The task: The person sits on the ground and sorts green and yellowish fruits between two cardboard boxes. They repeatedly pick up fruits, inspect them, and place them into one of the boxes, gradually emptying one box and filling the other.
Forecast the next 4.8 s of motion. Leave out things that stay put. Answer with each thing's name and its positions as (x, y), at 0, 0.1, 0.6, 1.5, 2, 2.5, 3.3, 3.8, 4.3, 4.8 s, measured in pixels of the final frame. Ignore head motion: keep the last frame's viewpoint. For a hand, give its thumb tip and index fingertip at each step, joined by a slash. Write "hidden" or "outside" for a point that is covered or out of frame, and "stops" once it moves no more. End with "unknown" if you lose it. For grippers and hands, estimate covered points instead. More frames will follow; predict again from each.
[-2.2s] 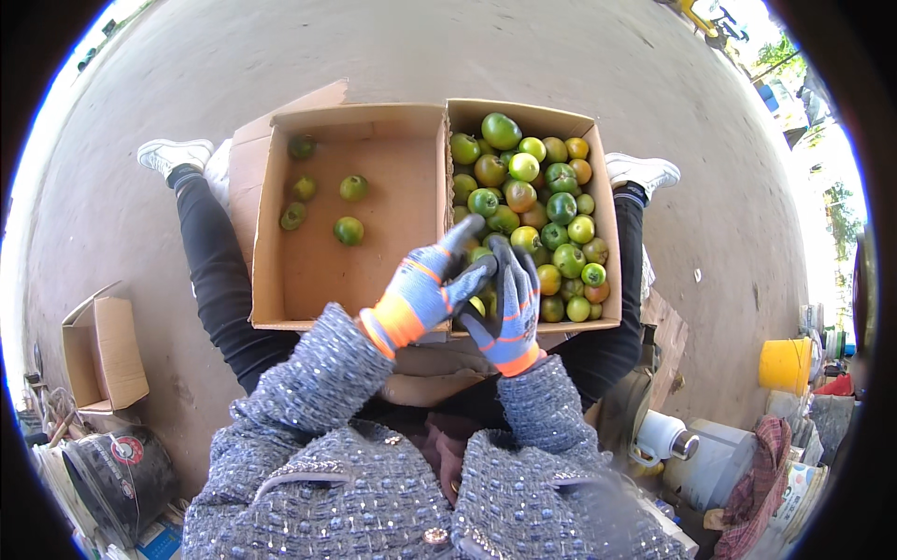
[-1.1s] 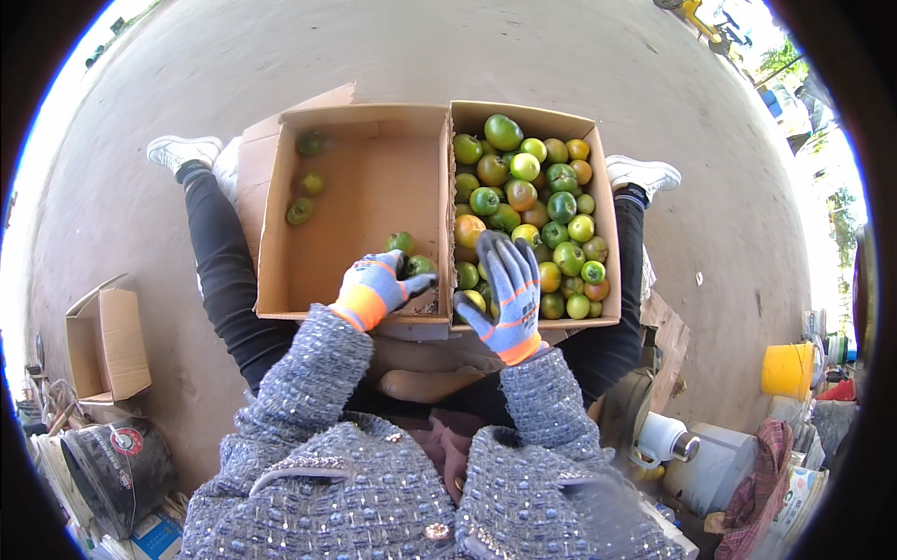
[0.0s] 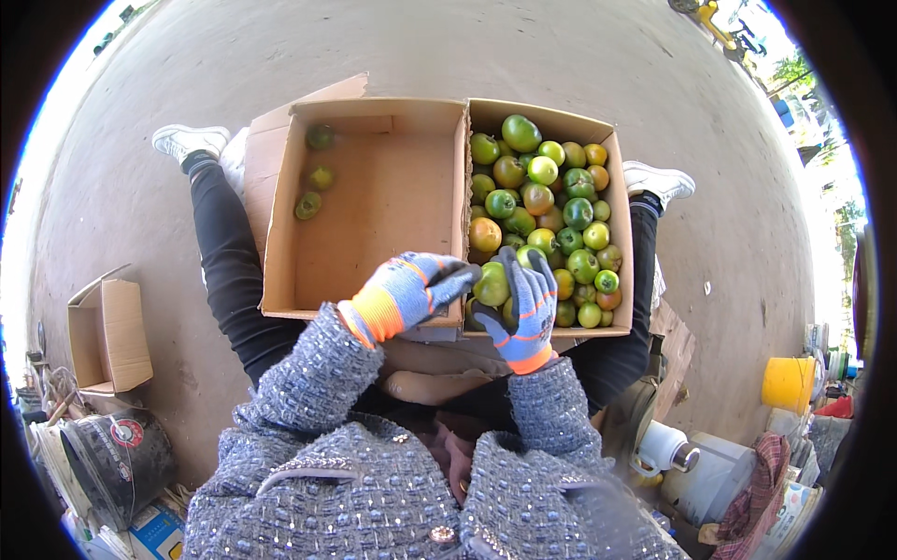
dark green tomato: (320, 136) (320, 136) (320, 136) (320, 136) (320, 136) (371, 150) (489, 195) hidden hidden hidden
yellow-green tomato: (321, 178) (321, 178) (321, 178) (410, 235) (471, 276) hidden hidden hidden hidden hidden
light green tomato: (492, 283) (524, 271) (534, 260) (530, 259) hidden hidden hidden hidden hidden hidden
left hand: (464, 277)/(461, 267) (416, 245)/(405, 224) (340, 228)/(321, 216) (324, 187)/(326, 164) (463, 268)/(464, 259) (331, 156)/(336, 124) (488, 208)/(466, 185) outside unknown
right hand: (477, 306)/(511, 257) (504, 290)/(543, 246) (512, 278)/(541, 238) (522, 262)/(560, 228) (469, 309)/(496, 256) (564, 277)/(601, 248) (562, 277)/(593, 242) (561, 261)/(586, 237) (548, 247)/(575, 226) (549, 246)/(574, 226)

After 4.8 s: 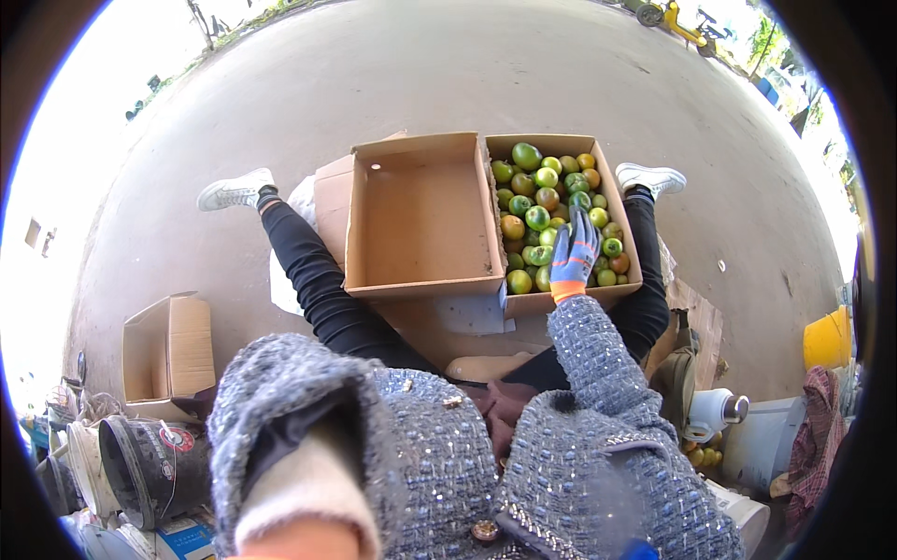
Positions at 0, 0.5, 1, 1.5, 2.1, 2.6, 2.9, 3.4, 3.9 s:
small green tomato: hidden hidden hidden hidden (509, 260) (445, 226) (451, 235) (463, 254) (479, 279)
pale oblong tomato: hidden hidden hidden hidden hidden hidden (533, 223) (448, 216) (452, 216)
right hand: (561, 227)/(575, 207) (558, 225)/(572, 207) (552, 223)/(562, 207) (518, 261)/(523, 238) (512, 239)/(514, 222) (568, 247)/(576, 212) (515, 239)/(538, 206) (537, 249)/(559, 224) (544, 236)/(565, 217)

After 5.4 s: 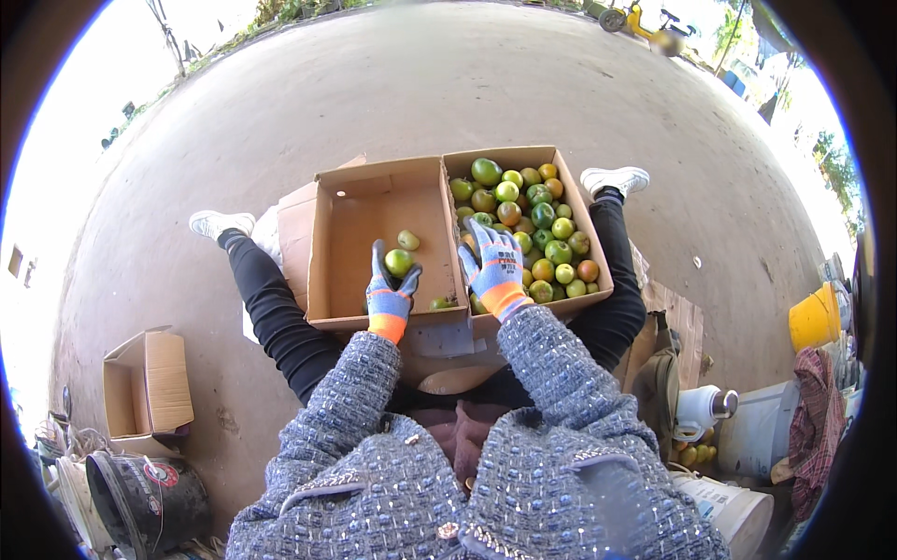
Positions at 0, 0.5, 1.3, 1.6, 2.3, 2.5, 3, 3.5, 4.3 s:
green tomato: (398, 262) (445, 286) stops
orange-yellow tomato: hidden (493, 231) (346, 243) (396, 230) stops
yellow-green tomato: hidden (486, 300) (482, 299) (488, 279) (391, 254) (426, 303) stops
olive-yellow tomato: hidden hidden hidden hidden hidden hidden (465, 300) (371, 260) (432, 273)
left hand: (423, 275)/(385, 240) (441, 282)/(404, 235) (406, 270)/(366, 240) (451, 294)/(417, 246) (399, 255)/(389, 252) (423, 272)/(398, 248) (473, 322)/(455, 264) (402, 264)/(374, 251) (445, 291)/(424, 256)
right hand: (461, 253)/(470, 223) (488, 246)/(504, 220) (482, 307)/(482, 282) (488, 279)/(494, 263) (503, 300)/(522, 274) (500, 302)/(517, 277) (467, 291)/(466, 287) (526, 294)/(551, 276) (481, 289)/(494, 258)

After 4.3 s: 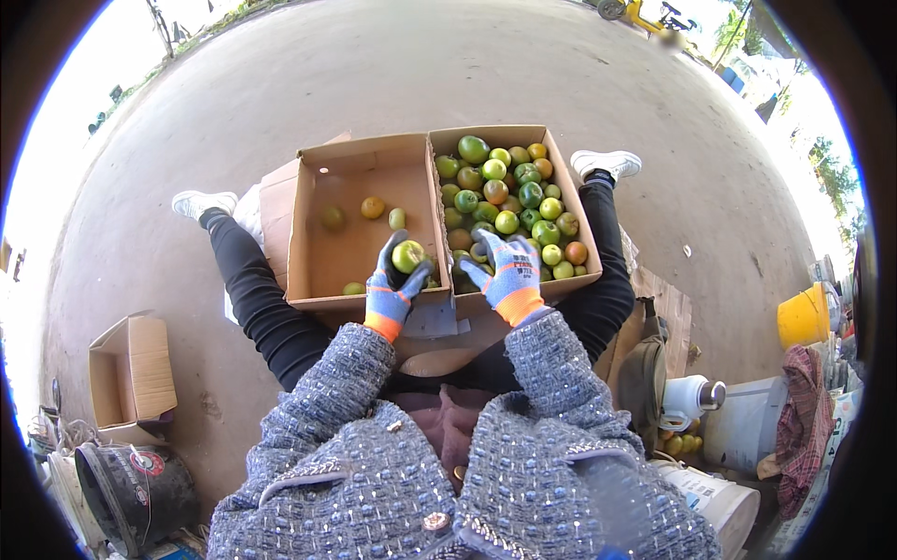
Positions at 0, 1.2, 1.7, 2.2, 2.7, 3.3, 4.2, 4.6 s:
light green tomato: (408, 256) (386, 270) (386, 270) (386, 270) (386, 270) (386, 270) hidden hidden
yellow-green tomato: hidden (344, 231) (354, 205) stops
small yellow-green tomato: hidden hidden hidden (363, 227) (327, 226) stops
yellowish tomato: hidden hidden hidden hidden (509, 233) (351, 239) (368, 253) (368, 253)
small pale green tomato: hidden hidden hidden hidden hidden hidden (405, 241) (337, 233)
left hand: (427, 269)/(405, 233) (353, 228)/(348, 230) (448, 288)/(430, 233) (369, 237)/(340, 236) (443, 282)/(407, 229) (370, 239)/(333, 229) (400, 244)/(399, 231) (407, 257)/(381, 224)
right hand: (464, 268)/(478, 237) (515, 265)/(522, 236) (494, 252)/(514, 237) (502, 274)/(511, 241) (500, 242)/(521, 232) (474, 255)/(483, 243) (470, 252)/(479, 235) (477, 279)/(491, 267)

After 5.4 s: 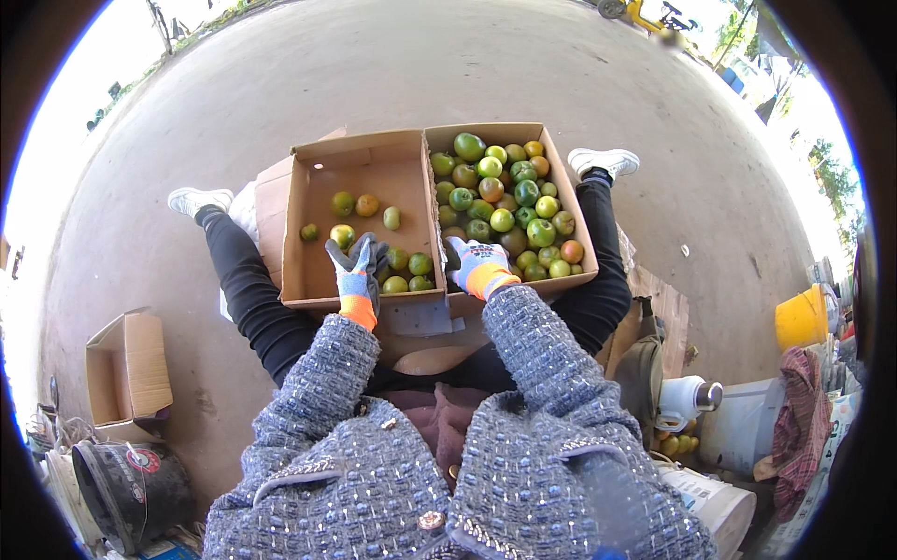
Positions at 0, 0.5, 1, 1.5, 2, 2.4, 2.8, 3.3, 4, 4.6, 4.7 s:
green tomato: (453, 258) (414, 269) (345, 222) (362, 234) (362, 234) hidden hidden hidden hidden hidden hidden
large green tomato: hidden (538, 233) (481, 246) (413, 264) (319, 245) (317, 268) hidden hidden hidden hidden hidden
light green tomato: hidden (499, 220) (499, 220) (499, 220) (496, 221) (438, 242) (331, 245) (337, 226) hidden hidden hidden
dark green tomato: hidden hidden hidden hidden hidden hidden hidden hidden (515, 159) (430, 196) (411, 196)
left hand: (370, 241)/(339, 231) (432, 286)/(413, 233) (364, 241)/(347, 235) (433, 288)/(408, 231) (344, 243)/(324, 245) (424, 276)/(395, 227) (340, 238)/(329, 236) (423, 213)/(413, 190) (383, 201)/(379, 185) (447, 233)/(432, 180) (427, 220)/(410, 175)
right hand: (452, 274)/(452, 242) (414, 273)/(425, 260) (528, 245)/(538, 214) (412, 276)/(424, 252) (490, 238)/(495, 205) (438, 245)/(438, 229) (510, 210)/(522, 177) (539, 223)/(547, 196) (498, 194)/(517, 169) (428, 213)/(438, 185) (444, 202)/(454, 178)

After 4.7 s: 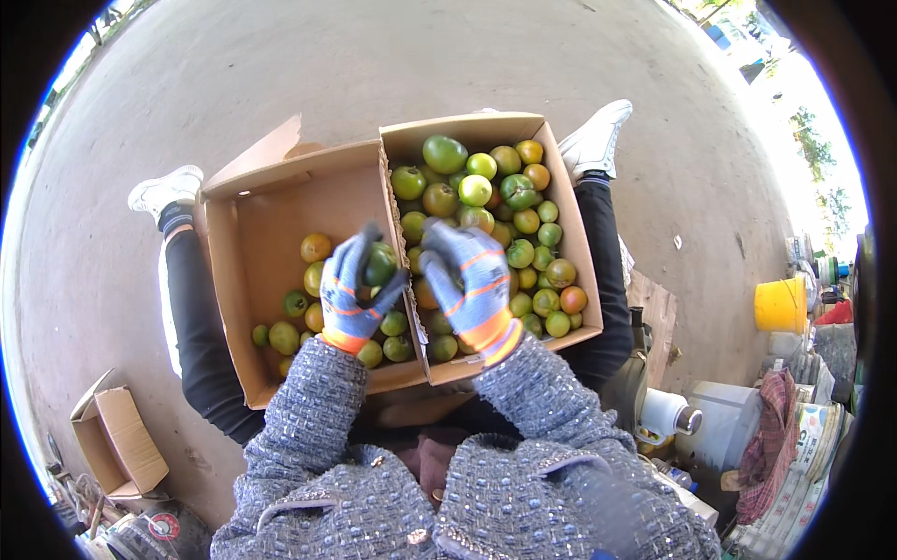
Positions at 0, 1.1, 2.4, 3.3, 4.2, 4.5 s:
dark green tomato: (376, 263) (259, 324) stops
reddish-orange tomato: (476, 221) (288, 238) (270, 296) stops
green tomato: hidden hidden hidden (444, 264) (308, 227) (308, 227)
orange-green tomato: hidden hidden hidden (490, 239) (481, 232) (388, 280)
left hand: (399, 276)/(370, 223) (311, 240)/(265, 216) (381, 267)/(340, 226) (391, 284)/(353, 232) (407, 291)/(375, 238) (406, 306)/(372, 244)
right hand: (422, 265)/(434, 227) (424, 259)/(432, 215) (449, 247)/(465, 220) (433, 273)/(457, 246) (471, 251)/(499, 211) (403, 304)/(410, 264)

